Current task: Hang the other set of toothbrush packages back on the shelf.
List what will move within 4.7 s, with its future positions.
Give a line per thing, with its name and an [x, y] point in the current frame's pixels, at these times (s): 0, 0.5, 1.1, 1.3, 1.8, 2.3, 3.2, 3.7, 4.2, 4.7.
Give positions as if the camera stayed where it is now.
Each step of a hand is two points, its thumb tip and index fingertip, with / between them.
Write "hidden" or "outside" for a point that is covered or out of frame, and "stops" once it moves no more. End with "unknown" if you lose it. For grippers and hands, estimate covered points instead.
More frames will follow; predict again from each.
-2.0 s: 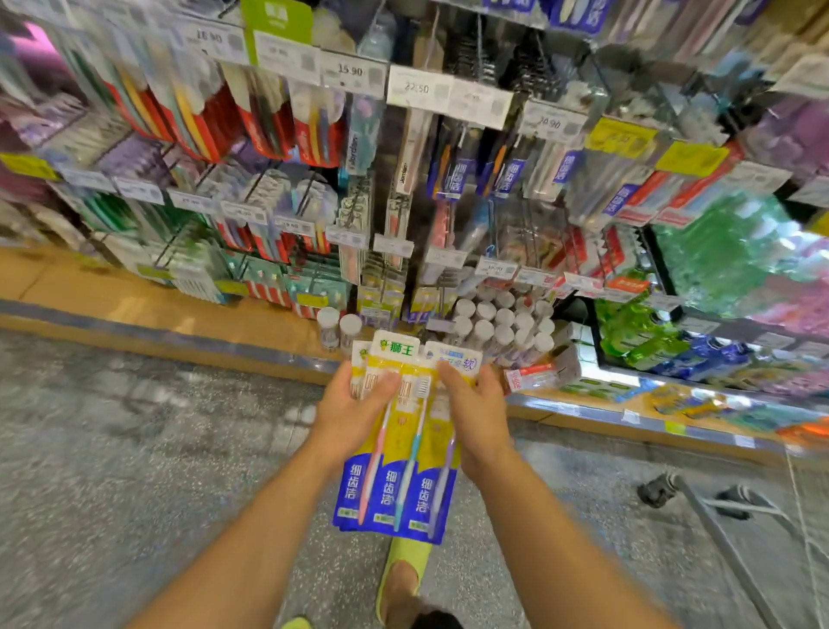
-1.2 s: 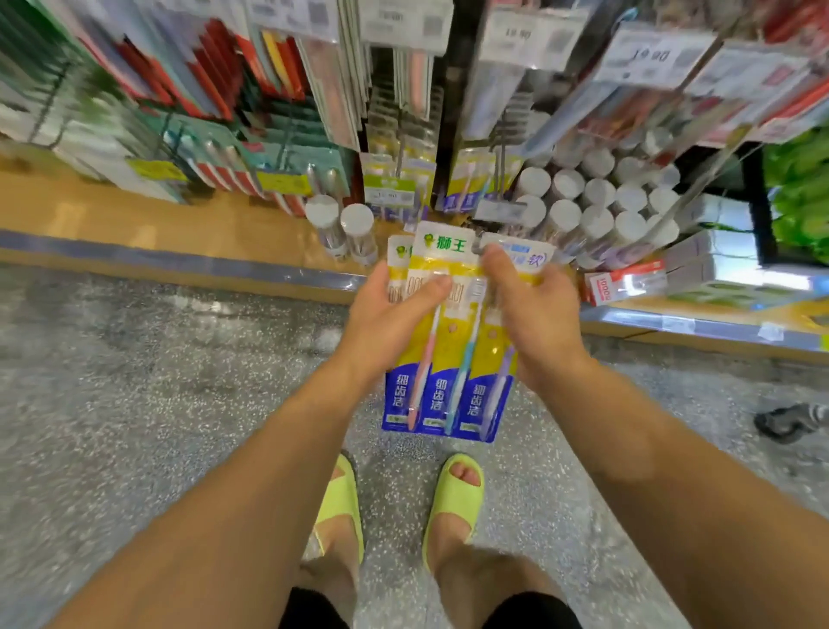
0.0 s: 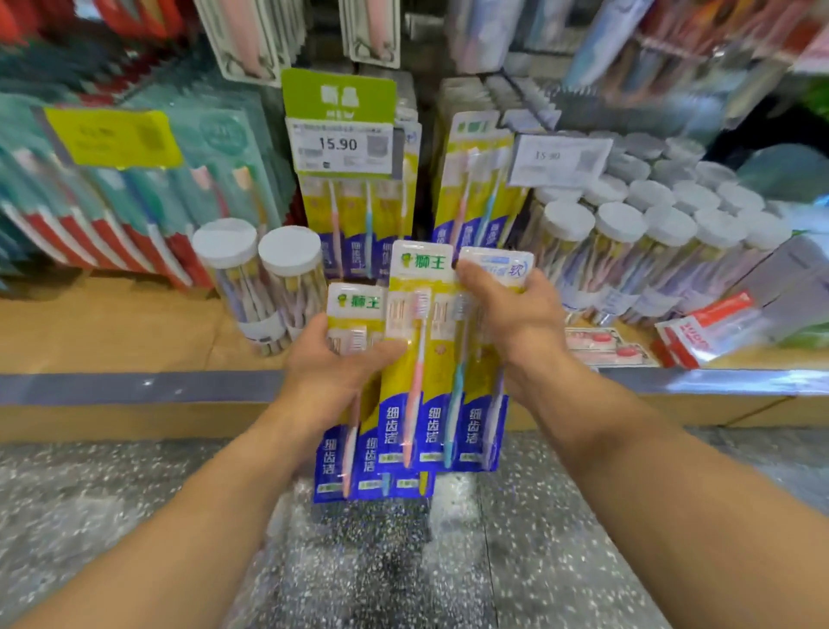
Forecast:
yellow and blue toothbrush three-pack: [451, 359] [503, 302] [523, 294] [526, 285] [503, 257] [495, 237] [493, 230] [482, 210] [492, 198] [492, 198]
yellow and blue toothbrush three-pack: [365, 405] [355, 415] [362, 419] [359, 411] [376, 401] [409, 387] [429, 358] [440, 347] [439, 361] [463, 334]
left hand: [401, 338]/[374, 315] [393, 361]/[385, 340] [400, 384]/[394, 362] [396, 374]/[387, 351] [397, 347]/[393, 324] [416, 323]/[408, 299] [435, 299]/[429, 278] [439, 268]/[437, 251] [446, 273]/[439, 260] [448, 277]/[421, 257]
right hand: [456, 254]/[473, 266] [516, 197]/[542, 193] [524, 187]/[556, 173] [536, 187]/[568, 167] [529, 175]/[560, 162] [540, 175]/[563, 162] [539, 172]/[555, 156] [525, 170]/[534, 151] [547, 199]/[539, 201] [492, 276]/[475, 260]

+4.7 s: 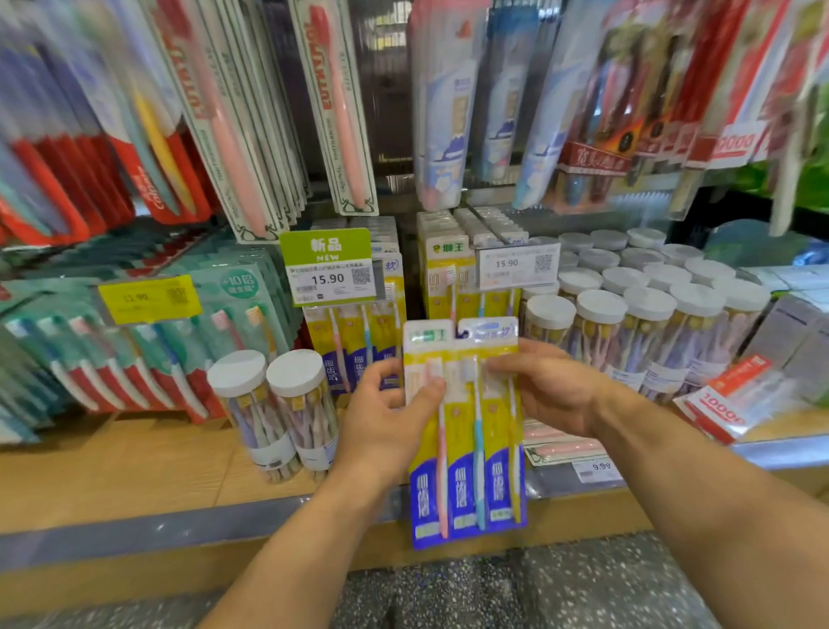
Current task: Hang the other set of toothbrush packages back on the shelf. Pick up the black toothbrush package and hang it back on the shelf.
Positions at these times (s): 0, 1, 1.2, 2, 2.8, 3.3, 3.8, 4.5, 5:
yellow and blue toothbrush three-pack: [465, 431] [496, 354] [494, 345] [485, 340] [479, 325] [467, 308] stops
left hand: [439, 375]/[413, 360] [435, 425]/[424, 404] [440, 429]/[429, 406] [439, 429]/[433, 409] [438, 408]/[435, 396] [422, 409]/[421, 398] [426, 435]/[417, 424] [477, 449]/[434, 432] [456, 434]/[424, 435]
right hand: [485, 369]/[467, 357] [522, 290]/[547, 267] [516, 284]/[549, 258] [518, 290]/[547, 265] [512, 282]/[529, 262] [497, 281]/[519, 266] [473, 393]/[476, 393] [477, 459]/[486, 465] [463, 439]/[474, 448]

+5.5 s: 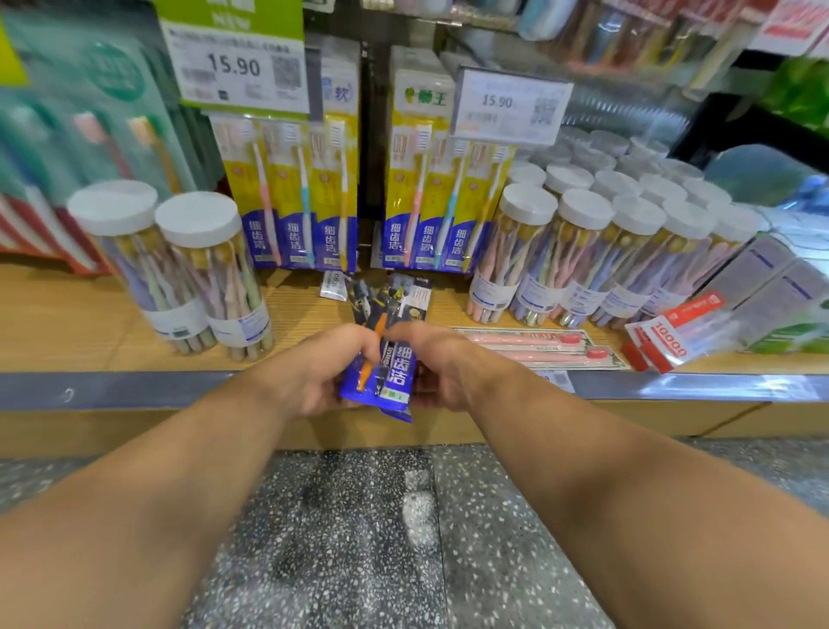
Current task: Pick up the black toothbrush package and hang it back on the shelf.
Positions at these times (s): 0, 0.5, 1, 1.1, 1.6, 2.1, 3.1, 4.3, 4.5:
black and blue toothbrush package: [392, 348] [375, 366] [374, 398] [369, 399] [346, 208] hidden hidden hidden hidden
black and blue toothbrush package: [364, 337] [332, 362] [313, 375] [303, 382] [67, 95] hidden hidden hidden hidden
left hand: [374, 367]/[388, 367] [370, 357]/[381, 377] [357, 400]/[358, 384] [350, 404]/[353, 387] [275, 197]/[302, 222] unknown
right hand: [382, 336]/[384, 354] [377, 385]/[371, 376] [352, 386]/[376, 390] [347, 391]/[367, 391] [297, 184]/[335, 227] unknown

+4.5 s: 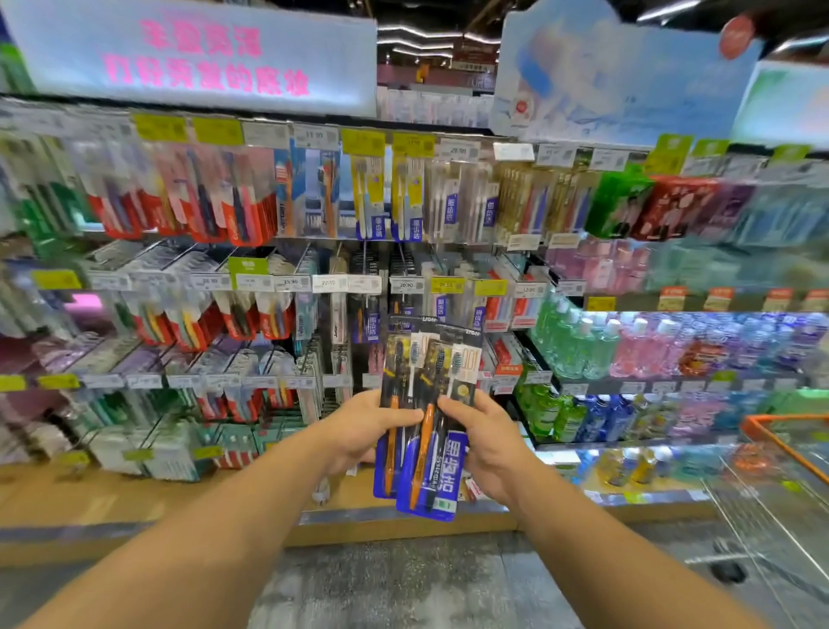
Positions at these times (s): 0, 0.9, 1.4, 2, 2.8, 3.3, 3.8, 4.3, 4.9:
black and blue toothbrush package: [439, 421] [329, 443] [402, 368] [417, 359] [401, 339] [404, 333] [406, 322] stops
black and blue toothbrush package: [395, 405] [283, 435] [369, 363] [397, 348] [380, 336] [379, 347] [376, 343] [374, 338] [379, 329]
left hand: [422, 413]/[422, 409] [305, 409]/[305, 405] [390, 342]/[386, 344] [419, 339]/[408, 339] [406, 312]/[386, 329] [386, 341]/[391, 338] [376, 331]/[374, 329] [376, 325]/[370, 319] [380, 321]/[381, 319]
right hand: [438, 402]/[435, 394] [321, 421]/[326, 411] [398, 349]/[401, 337] [419, 344]/[417, 345] [409, 306]/[408, 302] [412, 305]/[411, 297] [406, 299]/[405, 293] stops

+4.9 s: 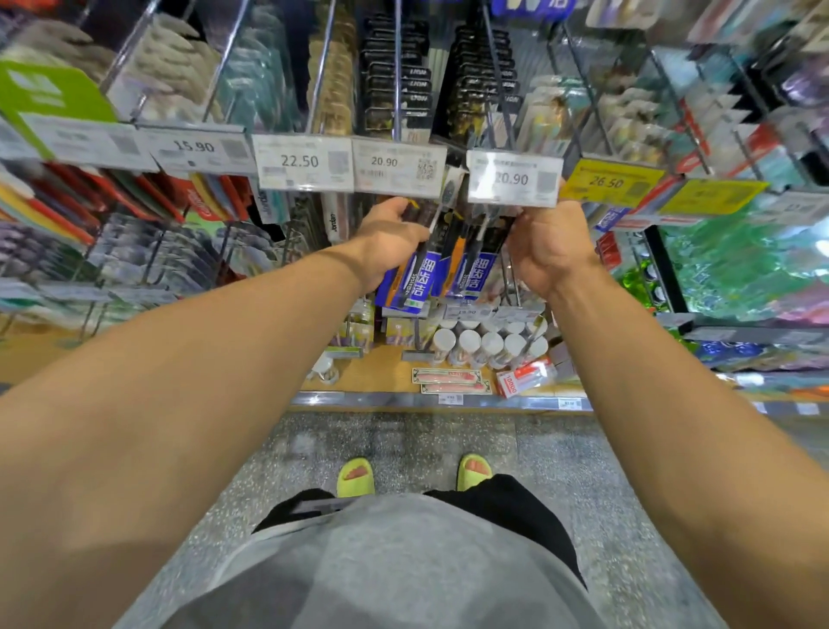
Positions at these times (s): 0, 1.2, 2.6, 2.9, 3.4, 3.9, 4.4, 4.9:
black and blue toothbrush package: [479, 246] [478, 217] [485, 146] hidden hidden hidden hidden hidden
black and blue toothbrush package: [421, 246] [416, 204] [436, 260] [455, 277] [472, 252] [467, 243] [469, 238] [470, 229]
left hand: [424, 232]/[425, 222] [413, 191]/[396, 178] [435, 241]/[442, 237] [454, 260]/[460, 252] [474, 288]/[471, 276] [451, 292]/[455, 280] [452, 274]/[458, 263] [453, 245]/[446, 245]
right hand: [503, 194]/[497, 180] [495, 125]/[513, 122] [520, 201]/[534, 178] [493, 203]/[474, 211] [496, 207]/[493, 185] [497, 202]/[499, 180] [496, 186]/[496, 174] [507, 159]/[513, 151]

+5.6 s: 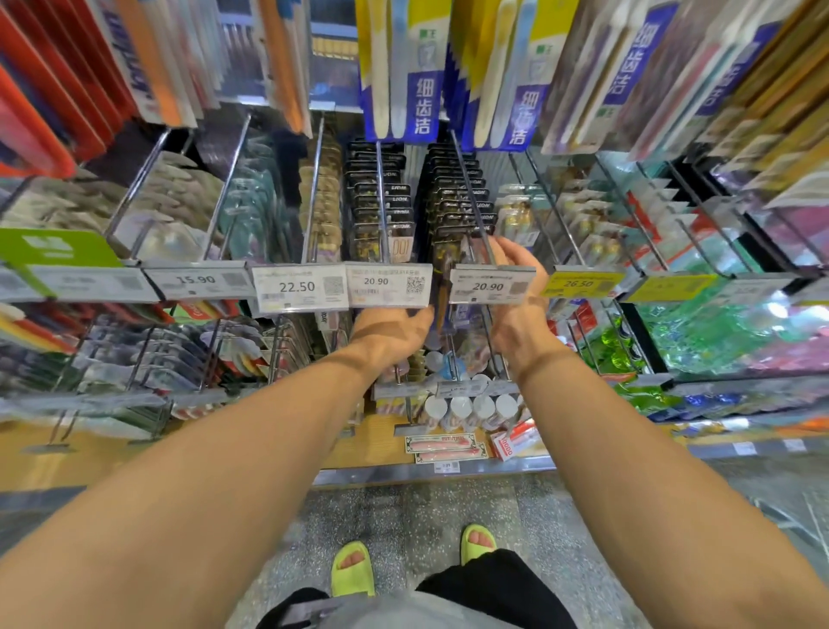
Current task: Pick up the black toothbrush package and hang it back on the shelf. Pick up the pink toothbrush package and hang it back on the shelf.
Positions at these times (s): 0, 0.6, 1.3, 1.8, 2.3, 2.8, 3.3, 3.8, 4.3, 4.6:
left hand: [430, 305]/[418, 327] [396, 351]/[389, 357] [480, 602]/[459, 564] outside [447, 588]/[442, 548] [429, 525]/[428, 499] [439, 494]/[439, 474] [450, 457]/[434, 434] [448, 463]/[437, 443] [451, 477]/[445, 459]
right hand: [484, 243]/[489, 243] [456, 359]/[457, 361] [601, 621]/[598, 613] outside [516, 594]/[518, 587] [481, 525]/[479, 521] [480, 491]/[478, 492] [476, 460]/[475, 464] [471, 457]/[469, 459] [467, 461]/[465, 468]

